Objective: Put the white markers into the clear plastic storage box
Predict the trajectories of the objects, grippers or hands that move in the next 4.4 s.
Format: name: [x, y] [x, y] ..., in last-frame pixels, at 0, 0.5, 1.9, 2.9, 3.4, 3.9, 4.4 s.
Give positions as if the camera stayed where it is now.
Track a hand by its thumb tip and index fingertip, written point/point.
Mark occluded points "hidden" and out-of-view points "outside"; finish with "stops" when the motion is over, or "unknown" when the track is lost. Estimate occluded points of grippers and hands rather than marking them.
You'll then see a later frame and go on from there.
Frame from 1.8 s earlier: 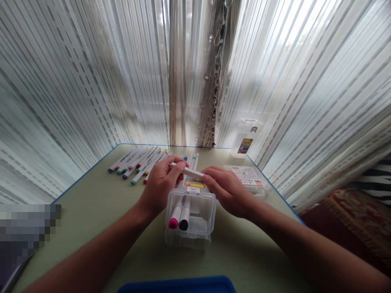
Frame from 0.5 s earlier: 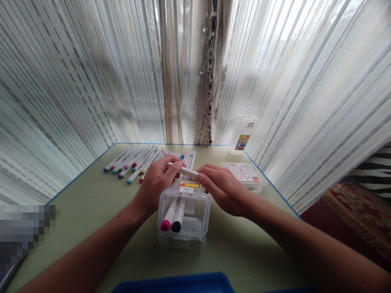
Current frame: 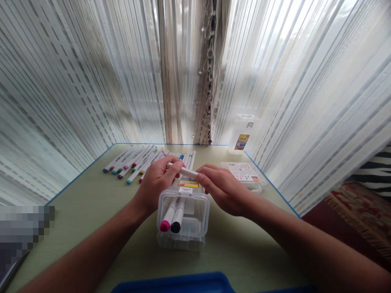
white marker with green cap: [189, 173] [188, 173] [189, 173] [190, 174] [191, 160] [194, 156] [194, 155]
left hand: [184, 162]/[183, 172] [184, 163]/[184, 173] [184, 163]/[181, 175] [184, 164]/[182, 174] [171, 157]/[175, 158] [167, 157]/[173, 154] [169, 155]/[171, 156]
right hand: [196, 176]/[200, 190] [196, 176]/[199, 189] [196, 176]/[196, 188] [199, 175]/[198, 181] [209, 162]/[205, 164] [221, 155]/[216, 154] [223, 154]/[217, 153]

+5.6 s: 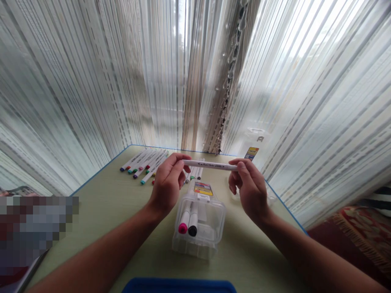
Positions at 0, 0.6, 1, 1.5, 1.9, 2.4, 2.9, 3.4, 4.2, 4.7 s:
left hand: [185, 163]/[191, 161] [186, 160]/[191, 163] [187, 162]/[191, 164] [189, 163]/[192, 164] [182, 162]/[188, 162] [189, 162]/[189, 163] [195, 164]/[195, 163] [185, 161]/[191, 161] [192, 163]/[192, 163] [197, 165]/[195, 164]
right hand: [239, 162]/[230, 166] [240, 161]/[230, 168] [236, 163]/[229, 167] [233, 166]/[228, 168] [234, 167]/[229, 167] [231, 166]/[228, 167] [226, 167]/[227, 168] [237, 163]/[230, 165] [231, 166]/[228, 167] [228, 166]/[226, 169]

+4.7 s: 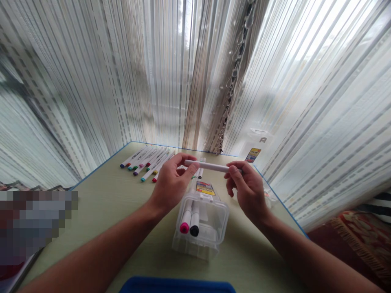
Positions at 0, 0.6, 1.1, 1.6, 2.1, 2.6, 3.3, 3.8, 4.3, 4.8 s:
white marker with green cap: [211, 167] [212, 166] [212, 169] [213, 164] [212, 164] [212, 164] [215, 164] [214, 164] [210, 165] [215, 179]
left hand: [200, 163]/[197, 162] [194, 160]/[194, 160] [202, 165]/[197, 166] [189, 160]/[194, 160] [199, 161]/[194, 159] [198, 165]/[195, 159] [201, 165]/[196, 159] [200, 161]/[195, 157] [202, 159]/[197, 159] [217, 194]/[217, 176]
right hand: [231, 166]/[228, 169] [236, 165]/[230, 168] [230, 168]/[228, 169] [239, 163]/[232, 166] [231, 167]/[228, 166] [230, 169]/[229, 165] [230, 171]/[232, 165] [226, 170]/[230, 167] [219, 176]/[223, 173] [213, 184]/[212, 178]

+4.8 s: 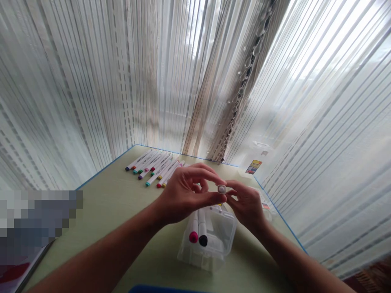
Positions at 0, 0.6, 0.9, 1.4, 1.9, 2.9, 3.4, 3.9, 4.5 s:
white marker with green cap: [222, 189] [226, 194] [224, 192] [224, 190] [224, 190] [225, 191] [225, 191] [224, 188] [215, 173]
left hand: [227, 204]/[227, 187] [229, 205]/[229, 190] [230, 204]/[229, 189] [230, 203]/[228, 187] [230, 203]/[229, 187] [229, 206]/[228, 188] [229, 205]/[228, 188] [227, 204]/[225, 186] [195, 164]/[194, 162]
right hand: [218, 193]/[217, 187] [219, 191]/[219, 184] [221, 191]/[221, 184] [221, 191]/[222, 184] [221, 190]/[222, 184] [221, 191]/[221, 184] [221, 191]/[221, 184] [222, 190]/[223, 182] [229, 187]/[230, 176]

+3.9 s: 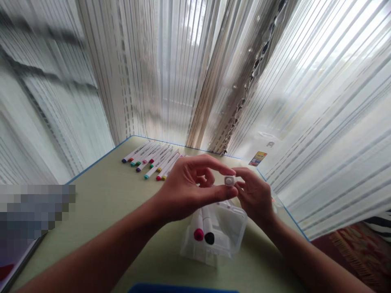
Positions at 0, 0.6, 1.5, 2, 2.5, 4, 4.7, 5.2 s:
white marker with green cap: [230, 181] [219, 165] [205, 166] [222, 167] stops
left hand: [236, 199]/[234, 179] [197, 155]/[196, 154] [194, 160]/[199, 157] [200, 156]/[197, 154] [200, 156]/[197, 155] [196, 159]/[194, 156] [197, 159]/[194, 153] [201, 154]/[196, 156]
right hand: [226, 183]/[228, 175] [235, 180]/[236, 168] [237, 182]/[234, 176] [241, 183]/[240, 166] [240, 181]/[239, 173] [239, 180]/[236, 174] [240, 179]/[238, 173] [246, 172]/[237, 182]

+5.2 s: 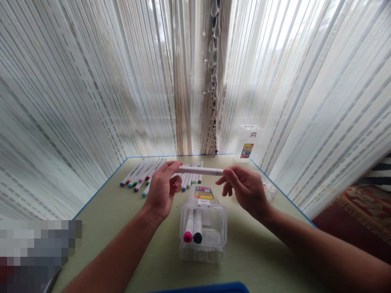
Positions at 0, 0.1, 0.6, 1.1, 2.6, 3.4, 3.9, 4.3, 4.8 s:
white marker with green cap: [203, 171] [204, 171] [208, 170] [207, 168] [292, 271] [231, 260] [209, 232] [205, 226] [204, 221]
left hand: [182, 163]/[181, 166] [184, 163]/[182, 166] [186, 165]/[182, 163] [179, 163]/[176, 158] [172, 164]/[178, 168] [175, 165]/[182, 170] [183, 170]/[191, 175] stops
right hand: [224, 170]/[222, 180] [225, 169]/[223, 182] [227, 172]/[225, 167] [232, 180]/[225, 172] outside outside [214, 273]/[207, 251] [210, 256]/[203, 242] [210, 250]/[201, 237]

